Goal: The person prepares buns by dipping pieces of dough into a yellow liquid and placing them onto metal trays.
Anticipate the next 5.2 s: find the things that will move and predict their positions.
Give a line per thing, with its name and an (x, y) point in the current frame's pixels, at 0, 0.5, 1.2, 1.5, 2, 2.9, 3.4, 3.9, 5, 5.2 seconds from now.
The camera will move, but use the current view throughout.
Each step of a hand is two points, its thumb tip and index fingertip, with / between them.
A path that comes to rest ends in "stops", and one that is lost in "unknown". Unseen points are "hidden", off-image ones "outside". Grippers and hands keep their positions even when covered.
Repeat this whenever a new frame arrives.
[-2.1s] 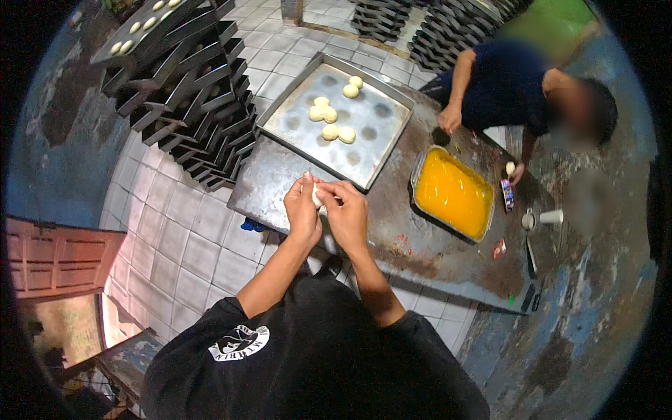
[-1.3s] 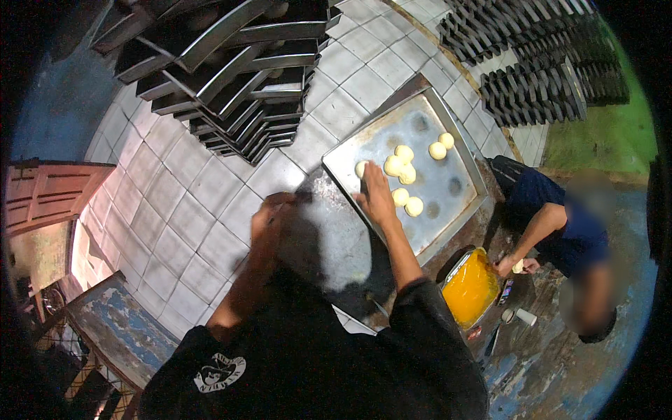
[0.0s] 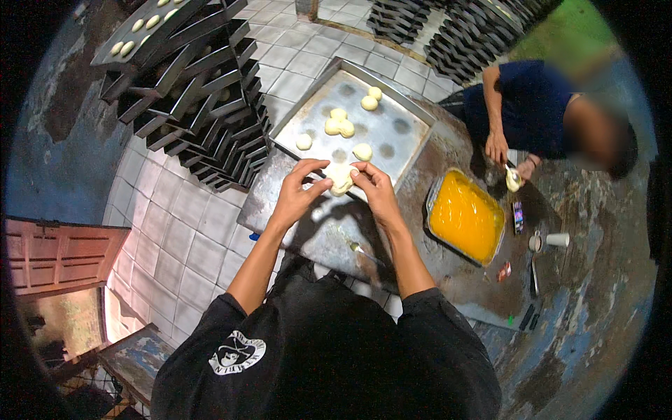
pale dough ball: (340, 178) (329, 260) (328, 230) (336, 215) (373, 223) (349, 249) (362, 256) (374, 271) (363, 246) (350, 236)
small metal spoon: (364, 253) (364, 253) (427, 231) (430, 225) (417, 232) hidden hidden hidden hidden hidden
left hand: (331, 181)/(328, 168) (320, 251)/(334, 250) (313, 206)/(331, 216) (324, 190)/(340, 198) (367, 202)/(381, 206) (337, 246)/(341, 235) (355, 257)/(353, 241) (378, 275)/(388, 256) (357, 239)/(366, 230) (344, 218)/(352, 217)
right hand: (353, 170)/(345, 169) (358, 241)/(341, 246) (426, 238)/(427, 240) (435, 228)/(437, 228) (422, 241)/(421, 242) (359, 259)/(351, 237) (373, 266)/(374, 250) (377, 271)/(380, 255) (359, 246)/(363, 243) (350, 230)/(354, 226)

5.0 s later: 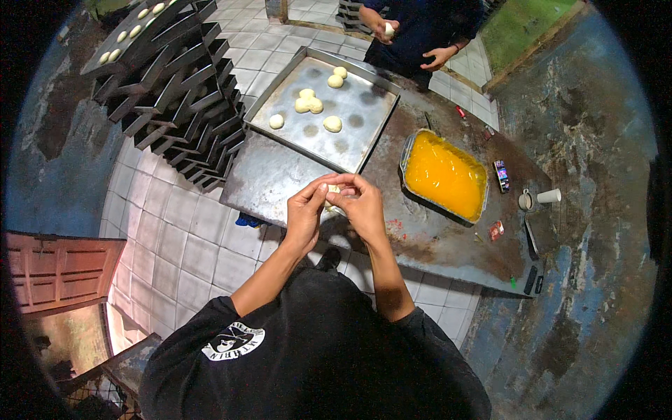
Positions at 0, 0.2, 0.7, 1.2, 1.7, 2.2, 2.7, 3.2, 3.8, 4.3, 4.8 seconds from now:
pale dough ball: (333, 194) (321, 190) (323, 150) (325, 122) (333, 130) (310, 124) (314, 128) stops
pale dough ball: (332, 124) (332, 124) (332, 124) (332, 124) (332, 124) (329, 131) (325, 141) (321, 152) (305, 227) (294, 215) (312, 189)
small metal spoon: hidden hidden hidden (343, 216) (343, 216) (343, 216) (343, 216) (343, 216) (343, 216) (360, 198) (410, 189)
left hand: (324, 184)/(333, 178) (313, 172)/(322, 172) (281, 145)/(297, 153) (288, 153)/(288, 152) (321, 172)/(320, 170) (233, 211)/(228, 215) (228, 214)/(223, 220) (302, 145)/(307, 146) (288, 212)/(304, 212) (285, 199)/(295, 199) (305, 168)/(317, 171)
right hand: (328, 193)/(332, 191) (320, 183)/(324, 180) (291, 160)/(297, 155) (321, 126)/(325, 123) (329, 133)/(335, 129) (316, 121)/(318, 112) (322, 133)/(323, 120) (328, 143)/(322, 140) (336, 204)/(313, 215) (365, 214)/(368, 210) (413, 193)/(417, 194)

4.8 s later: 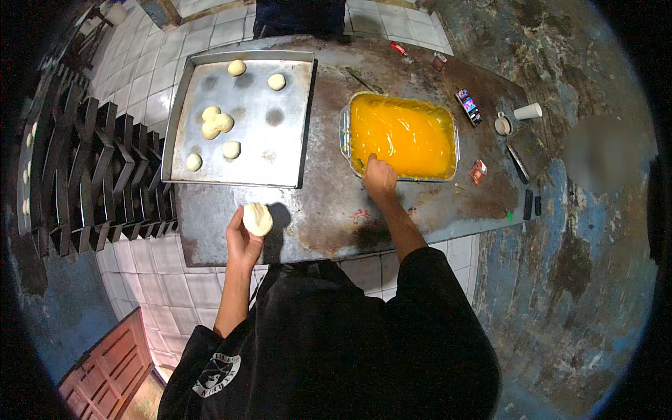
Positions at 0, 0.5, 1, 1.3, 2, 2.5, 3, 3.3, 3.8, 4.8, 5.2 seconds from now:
pale dough ball: (257, 218) (297, 207) (260, 242) (271, 241) (278, 254) (274, 259) (280, 242) (279, 235) (270, 221) (269, 172) (269, 157)
small metal spoon: (363, 165) (322, 209) (289, 233) hidden hidden hidden hidden hidden hidden (294, 234) (294, 234)
left hand: (238, 207)/(251, 204) (273, 197)/(290, 192) (227, 247)/(250, 232) (266, 261)/(261, 241) (265, 280)/(267, 259) (268, 277)/(266, 266) (267, 269)/(273, 251) (260, 255)/(269, 244) (247, 209)/(257, 216) (184, 225)/(188, 221) (182, 227)/(184, 223)
right hand: (369, 167)/(374, 165) (331, 215)/(336, 213) (289, 226)/(290, 220) (280, 268)/(266, 240) (292, 274)/(290, 254) (291, 297)/(289, 280) (288, 278)/(285, 260) (277, 257)/(279, 245) (261, 237)/(257, 225) (255, 148)/(255, 127) (229, 131)/(231, 114)

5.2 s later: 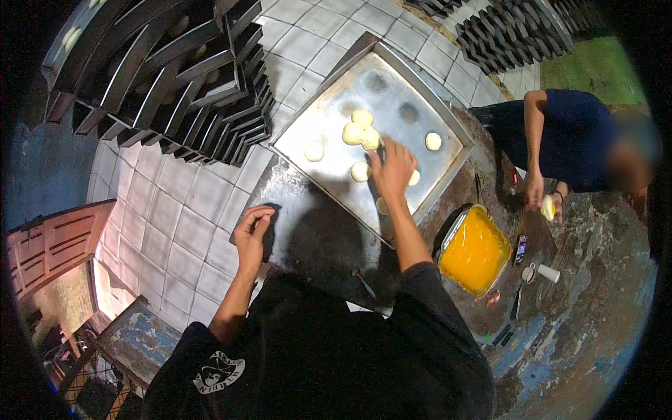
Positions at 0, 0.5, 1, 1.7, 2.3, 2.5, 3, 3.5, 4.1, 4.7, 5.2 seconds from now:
pale dough ball: (371, 139) (393, 194) (383, 296) (341, 291) (373, 266) (387, 274) (379, 296) (369, 318) (389, 350) (384, 320) (350, 263)
small metal spoon: (363, 282) (363, 282) (375, 278) (391, 272) (435, 256) (435, 268) (373, 268) hidden hidden hidden hidden
left hand: (267, 216)/(272, 213) (331, 224)/(336, 223) (383, 297)/(386, 290) (328, 287)/(337, 278) (364, 255)/(374, 251) (381, 262)/(392, 260) (366, 284)/(386, 280) (355, 321)/(362, 300) (382, 353)/(394, 338) (378, 310)/(387, 306) (342, 247)/(355, 243)
right hand: (371, 155)/(384, 140) (403, 200)/(401, 194) (395, 284)/(382, 282) (399, 286)/(400, 283) (437, 259)/(442, 257) (439, 282)/(436, 281) (376, 279)/(376, 278) (364, 331)/(375, 310) (391, 347)/(401, 342) (386, 317)/(397, 309) (357, 272)/(361, 260)

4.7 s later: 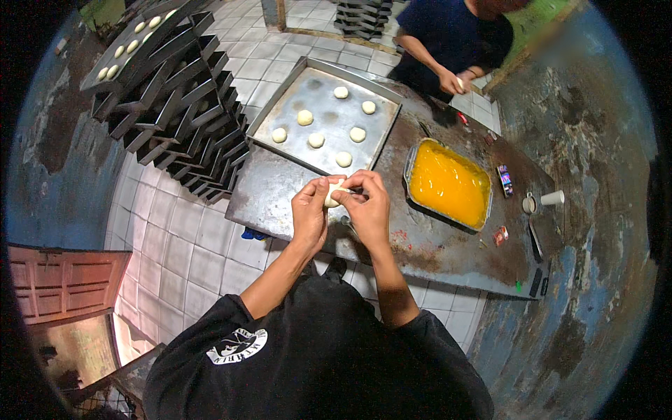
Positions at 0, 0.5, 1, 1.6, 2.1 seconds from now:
pale dough ball: (334, 195) (300, 167) (298, 157) (303, 145) (331, 114)
left hand: (320, 178)/(332, 181) (292, 158)/(303, 159) (293, 143)/(301, 148) (298, 144)/(302, 138) (217, 190)/(218, 188)
right hand: (336, 194)/(342, 182) (305, 169)/(305, 159) (300, 153)/(302, 153) (300, 145)/(299, 143) (329, 103)/(337, 95)

